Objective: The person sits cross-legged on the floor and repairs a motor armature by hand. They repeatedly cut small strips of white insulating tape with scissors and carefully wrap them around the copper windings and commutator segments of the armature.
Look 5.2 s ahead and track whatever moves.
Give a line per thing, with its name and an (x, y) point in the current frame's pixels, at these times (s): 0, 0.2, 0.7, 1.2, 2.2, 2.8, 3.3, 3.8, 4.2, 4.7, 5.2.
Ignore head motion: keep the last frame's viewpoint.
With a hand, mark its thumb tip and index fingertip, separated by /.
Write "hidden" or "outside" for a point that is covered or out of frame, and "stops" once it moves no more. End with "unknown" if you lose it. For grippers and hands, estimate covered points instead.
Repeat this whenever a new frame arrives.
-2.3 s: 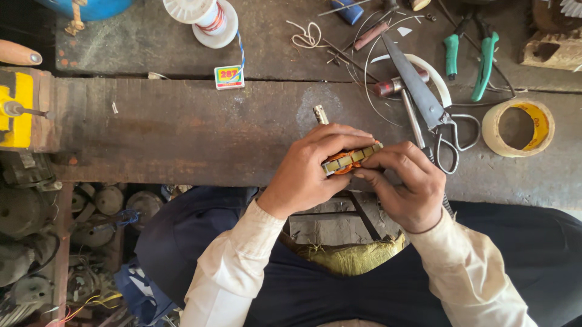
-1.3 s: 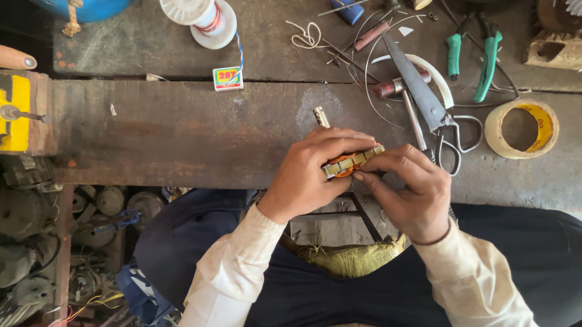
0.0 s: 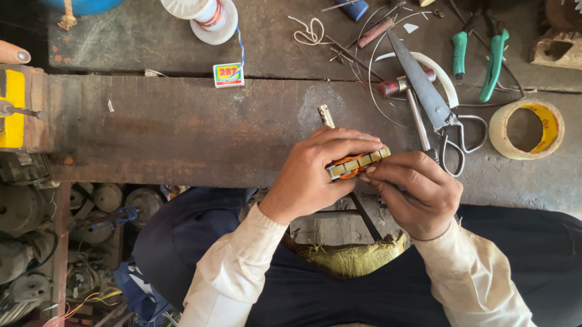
large metal scissors: (439, 113) (439, 113) (439, 113) (439, 113) (439, 113) (439, 113) (439, 113) (443, 118) (441, 119) (473, 129) (472, 142)
long white insulating strip: (438, 70) (438, 70) (438, 70) (438, 70) (438, 70) (438, 70) (438, 70) (438, 70) (438, 70) (429, 77) (432, 31)
left hand: (357, 177)/(379, 145) (359, 176)/(382, 146) (361, 177)/(382, 146) (358, 175)/(382, 147) (347, 167)/(339, 163) (345, 158)/(346, 159) (337, 150)/(334, 142) (339, 160)/(320, 140) (384, 112)/(372, 98) (387, 72)/(381, 58) (370, 29)/(358, 22)
right hand: (373, 175)/(375, 168) (373, 173)/(374, 167) (369, 173)/(376, 166) (378, 170)/(371, 165) (360, 169)/(366, 166) (366, 164)/(370, 161) (364, 147)/(359, 138) (443, 147)/(450, 126) (457, 149)/(474, 116) (478, 170)/(520, 113) (456, 181)/(462, 140)

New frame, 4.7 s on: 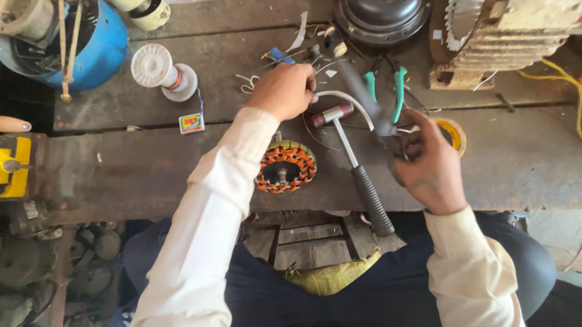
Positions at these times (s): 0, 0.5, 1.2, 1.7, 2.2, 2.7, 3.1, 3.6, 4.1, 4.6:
large metal scissors: (386, 130) (376, 135) (317, 190) (323, 188) (329, 189) (347, 173) (383, 126) (371, 120) stops
long white insulating strip: (346, 97) (331, 63) (335, 75) (343, 73) (360, 73) (315, 130) stops
small white insulation piece: hidden hidden hidden hidden hidden (270, 108) (265, 107) (303, 173) (323, 188) (322, 190)
left hand: (314, 97)/(308, 87) (290, 67)/(280, 63) (256, 114)/(252, 99) (257, 113)/(258, 104) (267, 113)/(270, 104) (267, 114)/(264, 95) (261, 113)/(261, 103) (300, 173)/(298, 157) (314, 190)/(313, 168) (317, 191)/(314, 185)
right hand: (391, 159)/(407, 111) (361, 162)/(367, 135) (304, 228)/(301, 181) (316, 227)/(309, 180) (320, 228)/(313, 180) (335, 209)/(337, 166) (376, 151)/(395, 127) (333, 182)/(332, 159) (333, 191)/(334, 180) (331, 193)/(333, 186)

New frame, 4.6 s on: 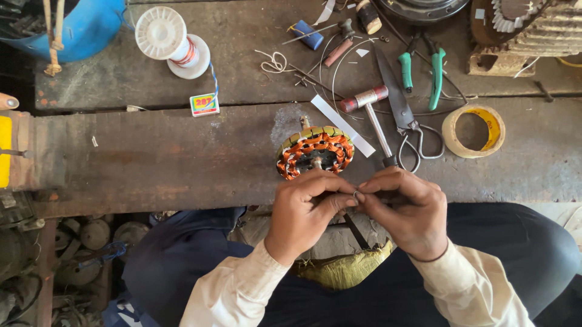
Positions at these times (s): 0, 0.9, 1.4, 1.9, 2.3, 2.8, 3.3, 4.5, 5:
copper-wound motor armature with shaft: (316, 153) (316, 153) (316, 153) (316, 153) (325, 157) (323, 160) (326, 177) (329, 178) (333, 176)
small white insulation piece: (356, 194) (358, 189) (349, 193) (348, 192) (351, 143) (336, 158) (340, 176) (339, 173) (341, 171)
left hand: (353, 196)/(350, 190) (356, 197)/(354, 185) (345, 195)/(344, 191) (343, 192)/(339, 190) (323, 160)/(309, 144) (320, 168)/(320, 156) (317, 183)/(322, 175) (326, 184)/(326, 177) (325, 187)/(330, 174)
right hand: (364, 197)/(368, 190) (368, 197)/(371, 188) (353, 206)/(357, 192) (351, 205)/(358, 188) (361, 148)/(361, 139) (346, 174)/(342, 157) (345, 187)/(346, 175) (348, 178)/(347, 171) (349, 178)/(348, 168)

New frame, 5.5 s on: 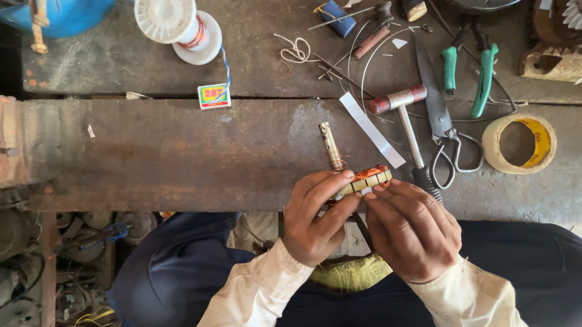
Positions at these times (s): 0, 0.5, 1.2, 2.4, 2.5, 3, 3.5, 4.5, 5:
copper-wound motor armature with shaft: (353, 185) (353, 182) (359, 182) (338, 175) (339, 175) (341, 177) (342, 178) (348, 198) (342, 203)
small white insulation piece: (366, 191) (368, 186) hidden (348, 178) (350, 178) (351, 181) (352, 187) hidden hidden
left hand: (341, 204)/(353, 194) (349, 192)/(352, 188) (357, 194)/(362, 186) (345, 184)/(328, 173) (346, 183)/(329, 173) (349, 187)/(330, 178) (351, 190)/(331, 187) (364, 221)/(349, 223) (356, 229)/(342, 229)
right hand: (375, 198)/(374, 190) (379, 202)/(373, 186) (386, 195)/(379, 183) (359, 185)/(368, 168) (360, 183)/(369, 168) (362, 190)/(370, 173) (361, 188)/(371, 184) (369, 224)/(388, 209) (360, 239)/(380, 215)

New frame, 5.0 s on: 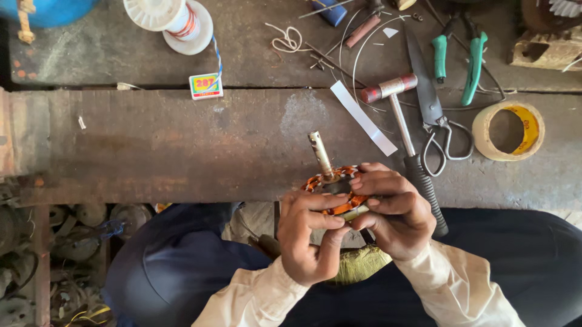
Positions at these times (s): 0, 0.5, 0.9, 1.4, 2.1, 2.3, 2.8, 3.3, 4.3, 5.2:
copper-wound motor armature with shaft: (338, 194) (337, 201) (336, 201) (335, 200) (336, 198) (331, 196) (322, 197) (323, 177) (330, 181) (331, 171)
left hand: (352, 220)/(338, 220) (341, 233)/(320, 237) (342, 234)/(317, 239) (343, 234)/(319, 241) (343, 230)/(320, 236) (328, 220)/(302, 218) (305, 209)/(296, 187) (322, 193)/(312, 155) (334, 193)/(336, 161) (336, 181)/(323, 173)
right hand: (356, 230)/(376, 206) (356, 250)/(375, 209) (351, 254)/(375, 209) (347, 254)/(355, 201) (347, 249)/(356, 196) (327, 240)/(349, 189) (310, 226)/(336, 201) (306, 241)/(337, 188) (346, 188)/(356, 182) (344, 184)/(353, 177)

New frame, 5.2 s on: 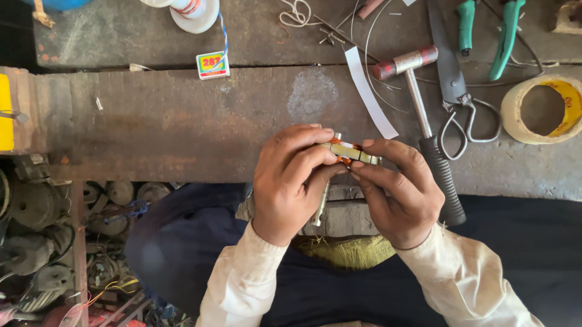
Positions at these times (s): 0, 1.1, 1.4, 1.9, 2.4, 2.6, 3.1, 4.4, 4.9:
copper-wound motor armature with shaft: (338, 154) (336, 153) (334, 155) (333, 157) (333, 156) (333, 157) (333, 156) (330, 162) (328, 166)
small white insulation piece: (346, 145) (346, 144) (344, 147) (342, 149) (342, 147) (341, 149) (341, 148) (331, 152) (329, 158)
left hand: (344, 164)/(329, 156) (344, 163)/(329, 155) (341, 166)/(326, 158) (339, 169)/(327, 165) (340, 166)/(328, 159) (333, 165)/(323, 164) (337, 166)/(323, 160) (327, 169)/(318, 149) (326, 172)/(324, 150)
right hand: (353, 168)/(361, 161) (355, 166)/(360, 160) (352, 168)/(357, 163) (350, 171)/(357, 165) (351, 171)/(356, 164) (350, 173)/(355, 166) (351, 171)/(356, 164) (341, 180)/(357, 149) (332, 184)/(336, 147)

